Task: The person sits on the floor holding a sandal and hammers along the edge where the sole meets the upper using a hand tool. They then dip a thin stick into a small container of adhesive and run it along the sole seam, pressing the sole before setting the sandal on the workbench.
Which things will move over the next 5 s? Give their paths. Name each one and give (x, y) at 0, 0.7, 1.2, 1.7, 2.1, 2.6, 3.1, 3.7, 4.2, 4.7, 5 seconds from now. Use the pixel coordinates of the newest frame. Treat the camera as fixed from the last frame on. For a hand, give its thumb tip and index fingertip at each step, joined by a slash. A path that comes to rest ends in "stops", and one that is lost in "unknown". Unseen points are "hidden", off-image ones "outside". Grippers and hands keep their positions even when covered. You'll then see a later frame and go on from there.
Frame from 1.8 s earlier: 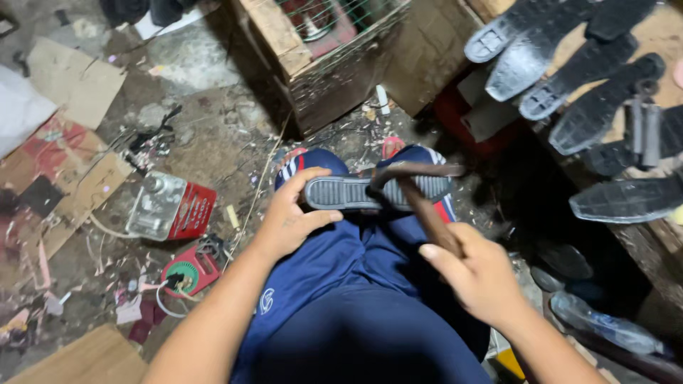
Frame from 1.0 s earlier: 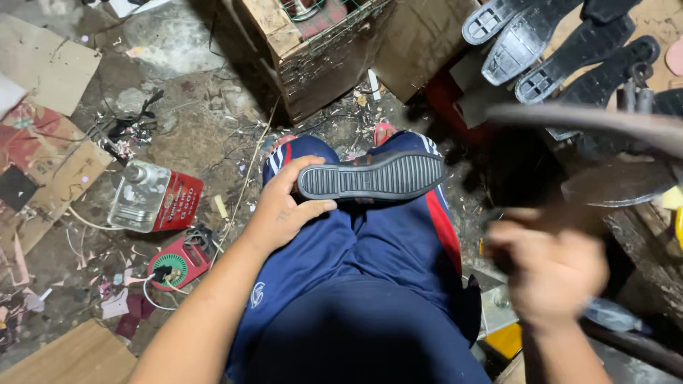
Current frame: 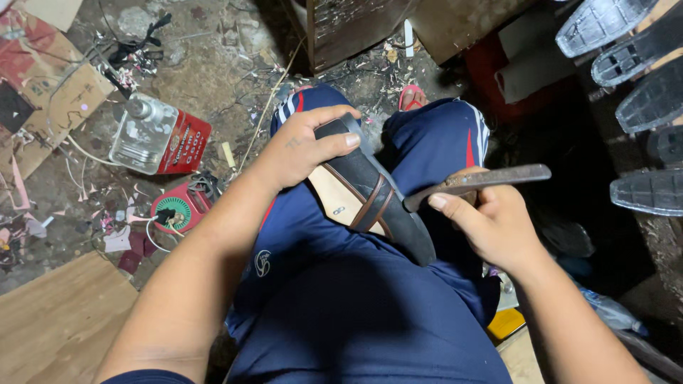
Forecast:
black sandal with brown strap on a last: (370, 194) (368, 188) (374, 185) (370, 176) (372, 171) (371, 172) (379, 167) (369, 187) (329, 215) (358, 179) (362, 195)
cobbler's hammer with wooden handle: (470, 185) (464, 158) (480, 201) (451, 141) (437, 112) (432, 90) (441, 79) (466, 114) (497, 221) (447, 256) (502, 212)
left hand: (353, 143)/(358, 120) (355, 134)/(361, 124) (362, 133)/(366, 119) (359, 127)/(363, 106) (352, 109)/(362, 105) (357, 94)/(358, 117) (364, 83)/(367, 102) (376, 193)/(362, 122) (367, 205)/(405, 114) (377, 203)/(388, 149) (370, 215)/(390, 173)
right hand: (437, 202)/(444, 200) (414, 184)/(431, 183) (441, 215)/(455, 214) (409, 162)/(421, 161) (393, 143)/(405, 140) (399, 121)/(413, 123) (403, 98)/(413, 106) (426, 141)/(434, 132) (421, 204)/(456, 185) (398, 207)/(424, 198) (421, 213)/(460, 193)

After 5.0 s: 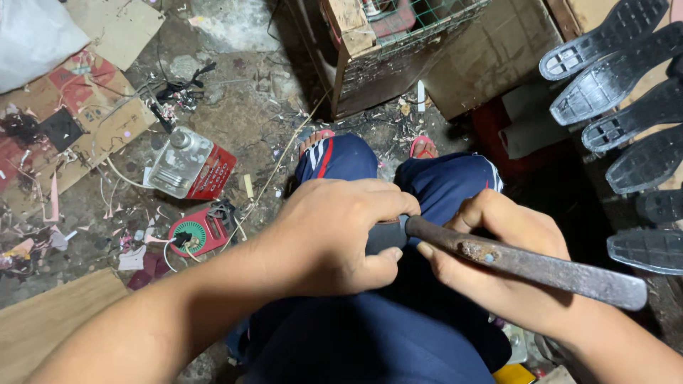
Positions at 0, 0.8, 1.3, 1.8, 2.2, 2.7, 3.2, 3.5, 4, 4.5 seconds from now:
black sandal with brown strap on a last: (382, 237) (356, 184) (347, 199) (359, 235) (340, 170) (340, 157) (337, 152) (343, 147) (345, 186) (344, 217)
cobbler's hammer with wooden handle: (496, 258) (472, 315) (517, 315) (512, 328) (435, 274) (421, 223) (417, 173) (410, 149) (412, 244) (427, 222)
left hand: (388, 254)/(405, 221) (402, 262)/(431, 194) (403, 277)/(434, 231) (308, 189)/(357, 202) (328, 182)/(349, 173) (333, 180)/(345, 160) (327, 171)/(344, 161) (339, 171)/(347, 160) (331, 216)/(345, 182) (351, 151)/(342, 151)
right hand: (430, 255)/(462, 241) (435, 291)/(460, 284) (446, 300)/(482, 275) (430, 295)/(469, 295) (386, 266)/(413, 262) (378, 229)/(403, 228) (375, 187)/(392, 182) (380, 172)/(391, 175) (380, 257)/(407, 229) (392, 234)/(403, 233)

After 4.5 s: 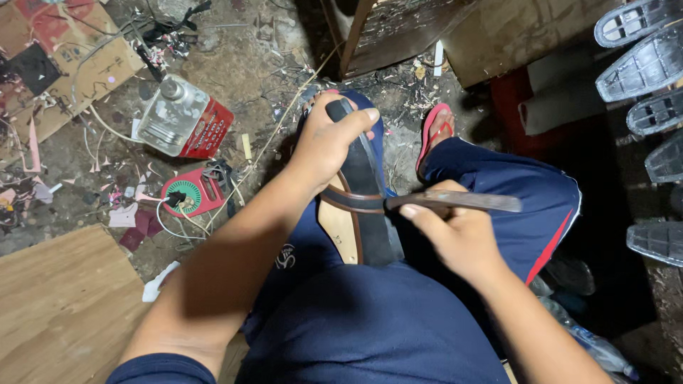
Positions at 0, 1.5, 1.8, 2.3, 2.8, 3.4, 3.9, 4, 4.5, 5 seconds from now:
black sandal with brown strap on a last: (357, 190) (368, 181) (371, 161) (373, 164) (449, 147) (427, 216) (424, 233) (433, 250) (399, 238) (391, 225)
cobbler's hammer with wooden handle: (448, 201) (458, 159) (460, 115) (441, 43) (608, 180) (575, 262) (593, 241) (584, 258) (545, 316) (505, 232)
left hand: (372, 116)/(361, 115) (373, 68)/(389, 105) (375, 57)/(391, 93) (381, 71)/(400, 97) (461, 189)/(474, 104) (441, 246)/(463, 184) (457, 292)/(485, 207) (444, 308)/(490, 228) (450, 322)/(461, 276) (450, 315)/(457, 240)
right hand: (409, 211)/(420, 210) (414, 170)/(434, 164) (412, 130)/(436, 124) (407, 88)/(412, 89) (508, 193)/(554, 186) (472, 255)/(527, 257) (503, 269)/(551, 261) (513, 285)/(545, 275) (484, 327)/(513, 326) (449, 262)/(479, 258)

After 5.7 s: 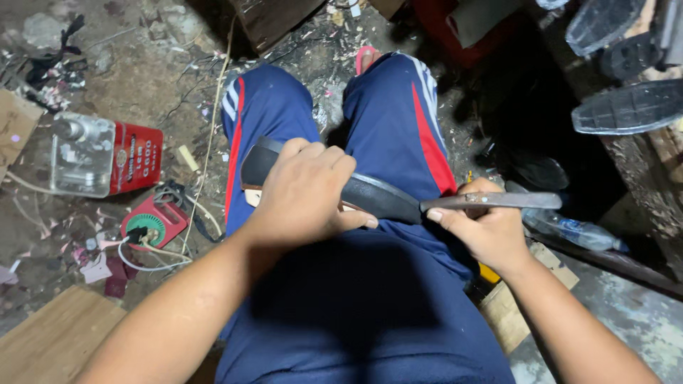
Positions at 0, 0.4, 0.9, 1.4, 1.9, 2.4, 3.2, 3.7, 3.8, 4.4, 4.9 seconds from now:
black sandal with brown strap on a last: (336, 187) (343, 194) (342, 182) (253, 199) (252, 189) (284, 157) (232, 168) (229, 149) (231, 151) (319, 158) (267, 172)
cobbler's hammer with wooden handle: (486, 201) (429, 163) (471, 153) (464, 170) (436, 232) (447, 209) (406, 203) (406, 208) (406, 209) (407, 221) (407, 221)
left hand: (372, 227)/(346, 181) (365, 231)/(341, 184) (330, 187)/(330, 133) (317, 235)/(303, 181) (325, 254)/(331, 213) (325, 186)/(303, 109) (85, 45)/(181, 71) (22, 39)/(150, 53) (16, 46)/(128, 47) (287, 201)/(291, 109) (213, 155)/(169, 76)
right hand: (434, 215)/(456, 214) (384, 198)/(405, 185) (421, 195)/(426, 145) (399, 198)/(413, 184) (365, 258)/(402, 235) (358, 192)/(399, 166) (412, 211)/(440, 197) (365, 208)/(362, 174) (356, 214)/(347, 151) (402, 66)/(387, 35) (346, 247)/(307, 134)

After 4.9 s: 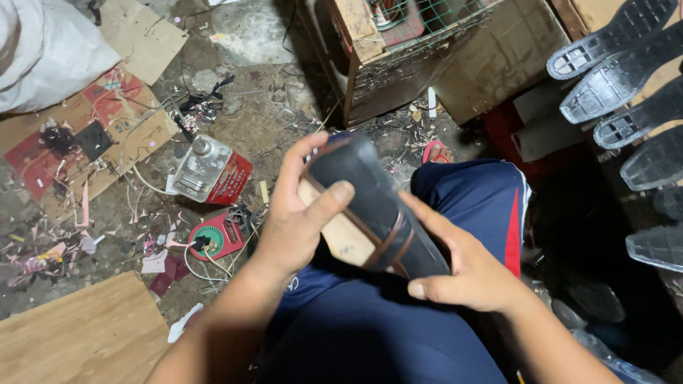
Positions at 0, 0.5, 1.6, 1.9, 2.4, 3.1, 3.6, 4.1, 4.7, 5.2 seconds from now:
black sandal with brown strap on a last: (371, 215) (380, 231) (386, 211) (375, 217) (358, 218) (378, 223) (372, 230) (369, 229) (367, 220) (368, 212)
cobbler's hammer with wooden handle: (473, 280) (473, 280) (473, 280) (499, 285) (547, 293) (631, 307) (499, 310) (507, 285) (498, 264) (497, 248)
left hand: (349, 193)/(331, 139) (362, 219)/(356, 166) (331, 188)/(319, 137) (389, 253)/(365, 171) (380, 257)/(385, 209) (398, 272)/(405, 210) (388, 281)/(401, 224) (388, 274)/(404, 219) (390, 263)/(406, 213) (387, 249)/(398, 196)
right hand: (414, 291)/(401, 197) (424, 297)/(405, 213) (451, 263)/(449, 205) (407, 260)/(417, 187) (437, 285)/(437, 254) (526, 315)/(539, 280) (489, 340)/(475, 284) (463, 303)/(450, 238) (445, 270)/(434, 236) (441, 254)/(431, 209)

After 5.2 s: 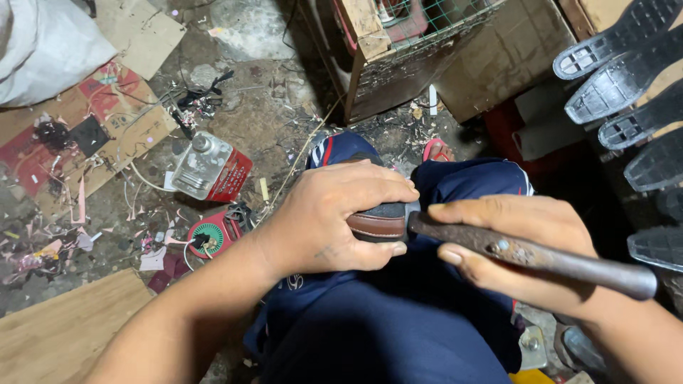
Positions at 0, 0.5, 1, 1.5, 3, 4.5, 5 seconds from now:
black sandal with brown strap on a last: (379, 213) (382, 189) (356, 214) (353, 210) (393, 234) stops
cobbler's hammer with wooden handle: (512, 251) (525, 248) (433, 223) (422, 209) (516, 308) (472, 274) (469, 276)
left hand: (397, 250)/(409, 197) (395, 214)/(400, 156) (363, 143)/(367, 142) (364, 141)/(368, 140) (363, 175)/(368, 164) (377, 171)/(381, 166) (379, 172)/(382, 168)
right hand: (452, 256)/(443, 211) (462, 246)/(461, 197) (398, 222)/(400, 198) (389, 213)/(382, 196) (480, 299)/(497, 296) (442, 263)/(464, 270) (443, 264)/(461, 272)

